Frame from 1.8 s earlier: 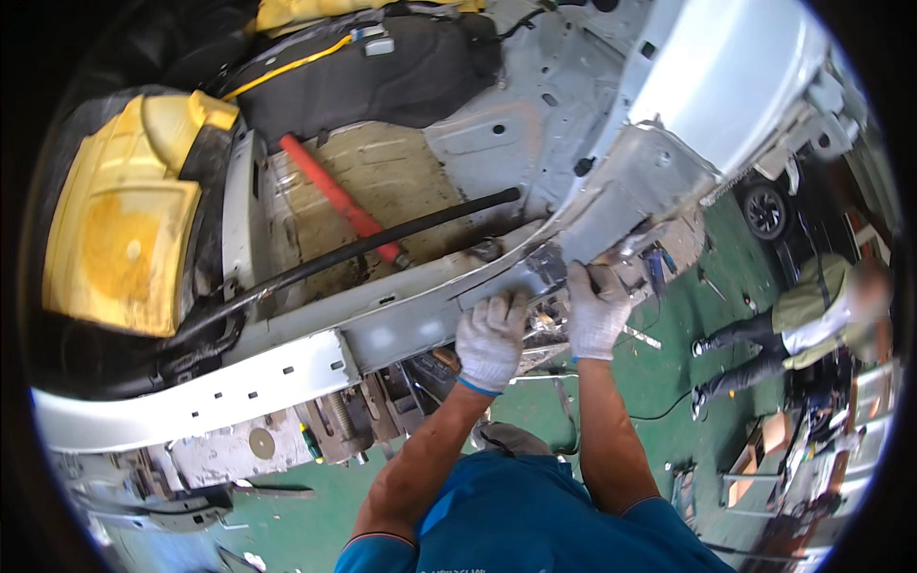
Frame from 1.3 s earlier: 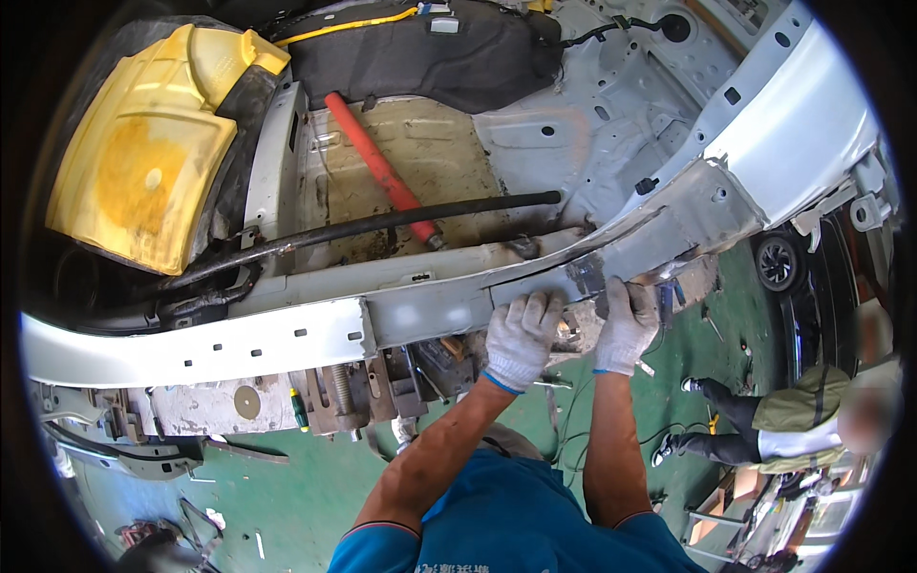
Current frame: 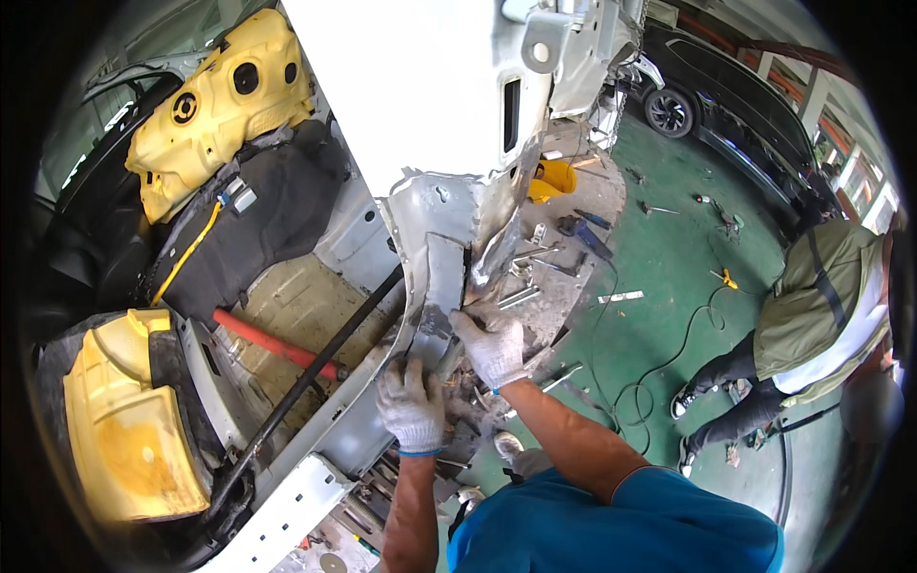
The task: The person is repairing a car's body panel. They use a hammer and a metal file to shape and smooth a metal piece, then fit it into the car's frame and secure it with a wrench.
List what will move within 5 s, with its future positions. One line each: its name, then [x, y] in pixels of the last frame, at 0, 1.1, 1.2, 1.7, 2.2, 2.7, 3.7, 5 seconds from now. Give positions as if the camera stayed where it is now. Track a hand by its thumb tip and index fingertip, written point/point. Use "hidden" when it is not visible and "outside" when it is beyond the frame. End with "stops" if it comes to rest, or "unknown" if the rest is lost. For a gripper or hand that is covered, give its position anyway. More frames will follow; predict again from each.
right hand: [454, 316]/[458, 315] [518, 448]/[542, 440] [563, 512]/[569, 505] [503, 402]/[506, 389] [466, 274]/[468, 240] [462, 274]/[464, 248] [480, 289]/[489, 262] [471, 275]/[467, 243]

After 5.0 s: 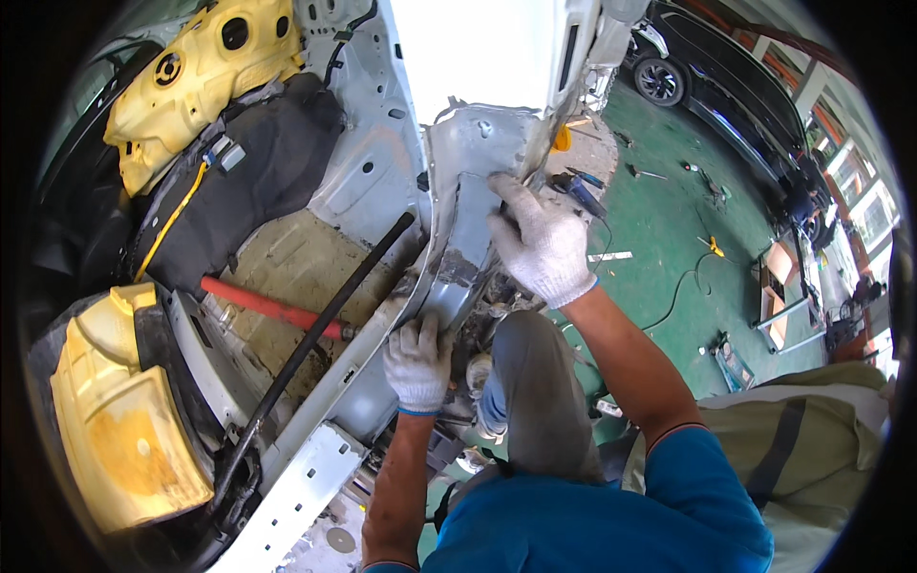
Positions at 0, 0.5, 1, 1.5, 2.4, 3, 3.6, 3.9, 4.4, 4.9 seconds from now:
right hand: [499, 220]/[496, 187] [503, 274]/[504, 263] [469, 267]/[478, 270] [468, 264]/[478, 269] [471, 265]/[483, 270] [471, 265]/[484, 268] [468, 265]/[482, 270] [468, 268]/[483, 270] [500, 219]/[505, 189] [499, 213]/[496, 189]

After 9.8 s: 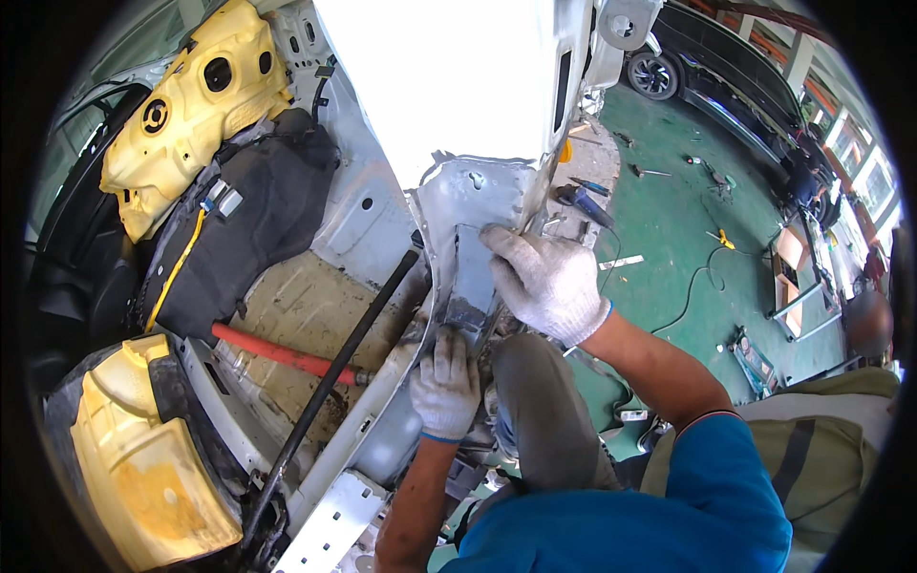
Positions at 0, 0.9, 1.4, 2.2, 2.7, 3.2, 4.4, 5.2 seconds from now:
curved gray sheet-metal patch: [464, 314] [465, 313] [466, 314] [464, 315] [462, 313] [445, 314] [447, 312] [436, 312]
left hand: [469, 361]/[458, 334] [469, 362]/[457, 332] [469, 358]/[454, 332] [463, 361]/[451, 335] [464, 360]/[448, 329] [456, 356]/[443, 328] [449, 357]/[440, 329] [447, 352]/[439, 327]
right hand: [505, 262]/[493, 234] [506, 263]/[492, 236] [504, 295]/[496, 253] [503, 274]/[491, 237] [490, 284]/[485, 247] [488, 441]/[486, 428] [475, 343]/[478, 306] [452, 355]/[457, 313]

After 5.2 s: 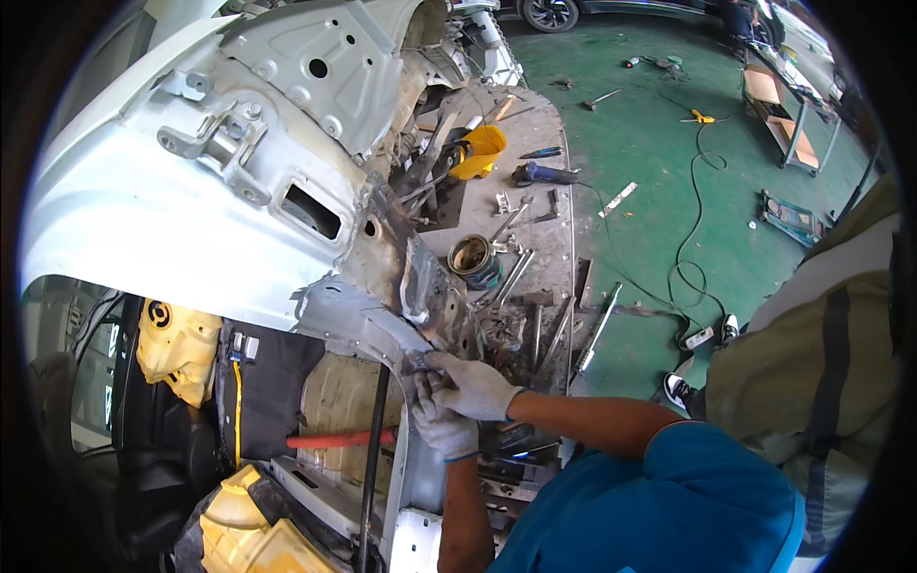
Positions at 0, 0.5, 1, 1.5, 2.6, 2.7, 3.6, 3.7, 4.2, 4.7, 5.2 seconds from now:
right hand: [437, 393]/[430, 357] [414, 285]/[424, 228] [456, 287]/[464, 262] [456, 290]/[459, 282] [433, 310]/[432, 262] [442, 309]/[440, 271] [548, 387]/[553, 380] [551, 387]/[555, 380] [561, 389]/[565, 385] [533, 370]/[541, 362] [444, 279]/[446, 250]

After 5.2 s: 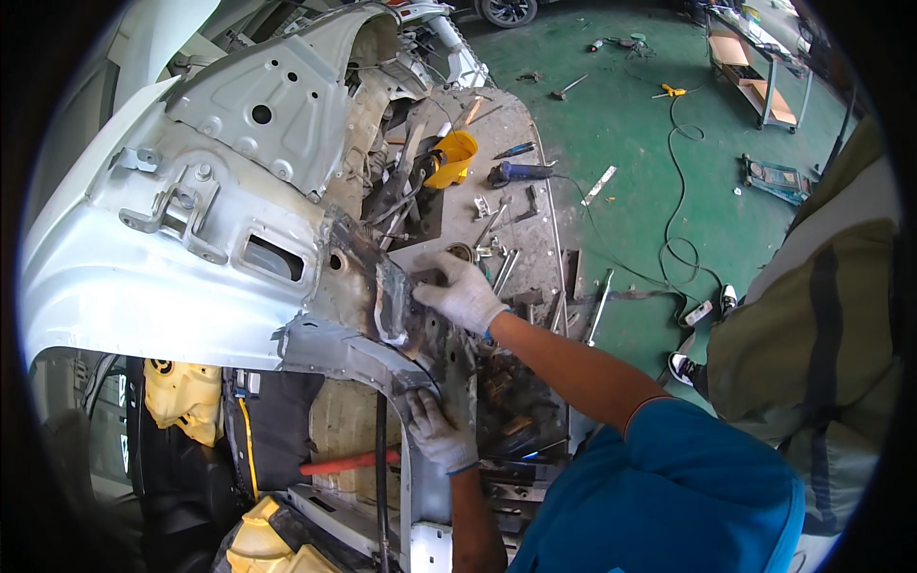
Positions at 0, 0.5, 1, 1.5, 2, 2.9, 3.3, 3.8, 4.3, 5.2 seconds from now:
curved gray sheet-metal patch: [413, 381] [413, 384] [410, 384] [411, 388] [407, 392] [399, 408] [397, 404] [400, 405] [410, 392] [422, 378]
left hand: [445, 404]/[420, 390] [445, 404]/[418, 390] [443, 406]/[418, 392] [445, 407]/[419, 394] [443, 408]/[417, 396] [434, 417]/[407, 406] [434, 417]/[407, 406] [436, 416]/[409, 406] [443, 408]/[420, 396] [453, 406]/[430, 392]
right hand: [421, 296]/[421, 267] [432, 318]/[435, 289] [438, 325]/[450, 290] [553, 381]/[559, 372] [563, 399]/[566, 394] [509, 348]/[506, 343] [466, 336]/[455, 332] [480, 332]/[470, 327] [634, 444]/[642, 442] [563, 346]/[556, 340]

